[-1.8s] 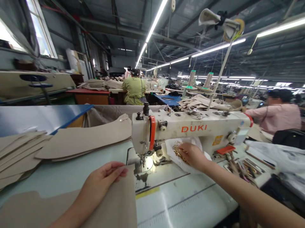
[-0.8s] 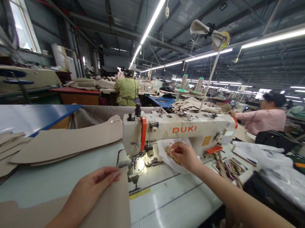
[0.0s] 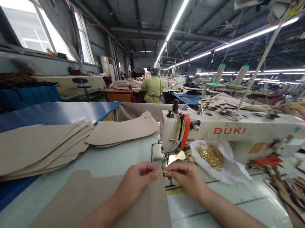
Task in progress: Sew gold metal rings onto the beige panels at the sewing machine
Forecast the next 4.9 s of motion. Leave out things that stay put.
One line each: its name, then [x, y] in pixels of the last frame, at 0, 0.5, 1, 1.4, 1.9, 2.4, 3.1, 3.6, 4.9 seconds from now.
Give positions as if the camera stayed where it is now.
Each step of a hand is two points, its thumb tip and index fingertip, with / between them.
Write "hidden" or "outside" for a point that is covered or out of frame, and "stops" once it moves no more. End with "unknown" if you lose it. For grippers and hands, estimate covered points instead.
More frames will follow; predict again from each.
beige fabric panel: [110, 203] [110, 203] [106, 205] [105, 208] [109, 207] [110, 205] [108, 201] [109, 202] [104, 219]
gold metal ring: [163, 171] [163, 171] [163, 173] [160, 173] [158, 181] [160, 178] [161, 177] [163, 175] [156, 176]
left hand: [160, 173]/[160, 173] [162, 173]/[160, 174] [162, 173]/[160, 176] [162, 176]/[159, 173] [159, 184]/[157, 182] [157, 181]/[156, 180] [159, 177]/[156, 176] [161, 176]/[161, 176] [152, 180]/[157, 175]
right hand: [166, 173]/[165, 173] [168, 174]/[165, 170] [163, 175]/[164, 175] [160, 173]/[162, 175] [159, 185]/[162, 181] [165, 178]/[167, 185] [164, 176]/[165, 178] [163, 175]/[165, 181] [165, 177]/[164, 180]

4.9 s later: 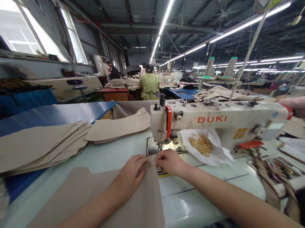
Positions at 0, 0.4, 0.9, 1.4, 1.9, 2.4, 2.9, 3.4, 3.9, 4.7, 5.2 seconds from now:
beige fabric panel: [104, 199] [103, 202] [104, 204] [105, 199] [107, 192] [108, 191] [109, 189] [110, 190] [107, 192] [103, 201] [112, 187]
left hand: [145, 168]/[150, 163] [151, 165]/[155, 170] [151, 165]/[154, 170] [151, 165]/[153, 169] [153, 164]/[154, 169] [154, 163]/[155, 168] [154, 162]/[156, 167] [154, 163]/[156, 168] [154, 163]/[156, 167] [151, 166]/[156, 168] [158, 162]/[162, 165]
right hand: [157, 165]/[157, 168] [156, 164]/[157, 167] [161, 164]/[159, 167] [158, 186]/[160, 181] [157, 184]/[157, 184] [157, 183]/[156, 184] [156, 183]/[157, 184] [157, 182]/[157, 184] [158, 177]/[156, 175] [156, 177]/[157, 177] [161, 173]/[162, 172]

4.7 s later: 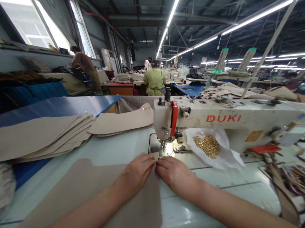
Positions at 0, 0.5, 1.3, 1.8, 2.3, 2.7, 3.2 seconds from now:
beige fabric panel: [102, 195] [112, 182] [126, 164] [125, 165] [119, 173] [122, 170] [124, 167]
left hand: [153, 164]/[158, 166] [161, 160]/[164, 163] [163, 148]/[166, 150] [162, 148]/[166, 150] [159, 156]/[165, 151] stops
right hand: [157, 175]/[158, 174] [163, 171]/[164, 170] [166, 157]/[165, 157] [166, 159]/[165, 157] [165, 168]/[164, 167] stops

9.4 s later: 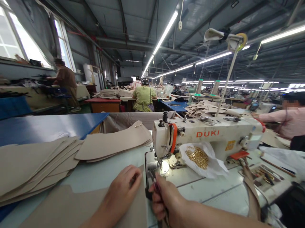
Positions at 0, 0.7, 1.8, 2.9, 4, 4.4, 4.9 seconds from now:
beige fabric panel: [95, 209] [153, 226] outside outside outside outside outside
pink-handled thread snips: hidden [180, 182] [182, 201] [173, 196] [173, 198] [175, 196] [182, 175]
left hand: [141, 176]/[140, 182] [169, 186]/[167, 190] [174, 185]/[172, 191] [171, 185]/[168, 191] [170, 189]/[165, 195] [170, 186]/[168, 193] [169, 187]/[169, 192]

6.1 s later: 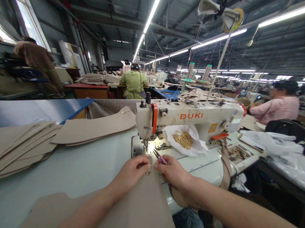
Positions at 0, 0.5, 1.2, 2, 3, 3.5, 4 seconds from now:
beige fabric panel: [126, 206] [127, 205] [124, 203] [127, 198] outside [74, 217] [65, 225]
gold metal ring: [148, 172] [148, 172] [147, 171] [141, 164] [84, 166] hidden hidden
pink-handled thread snips: [160, 158] [161, 173] [156, 170] [158, 162] [146, 169] [136, 188] [141, 186]
left hand: [151, 167]/[149, 172] [151, 166]/[148, 173] [150, 164]/[147, 171] [143, 156]/[143, 159] [86, 163]/[86, 155] [63, 168]/[75, 163] [5, 196]/[19, 200]
right hand: [156, 166]/[158, 167] [163, 167]/[161, 183] [156, 163]/[158, 178] [152, 173]/[157, 171] [132, 176]/[140, 180] [111, 195]/[123, 195] [121, 196]/[129, 194]

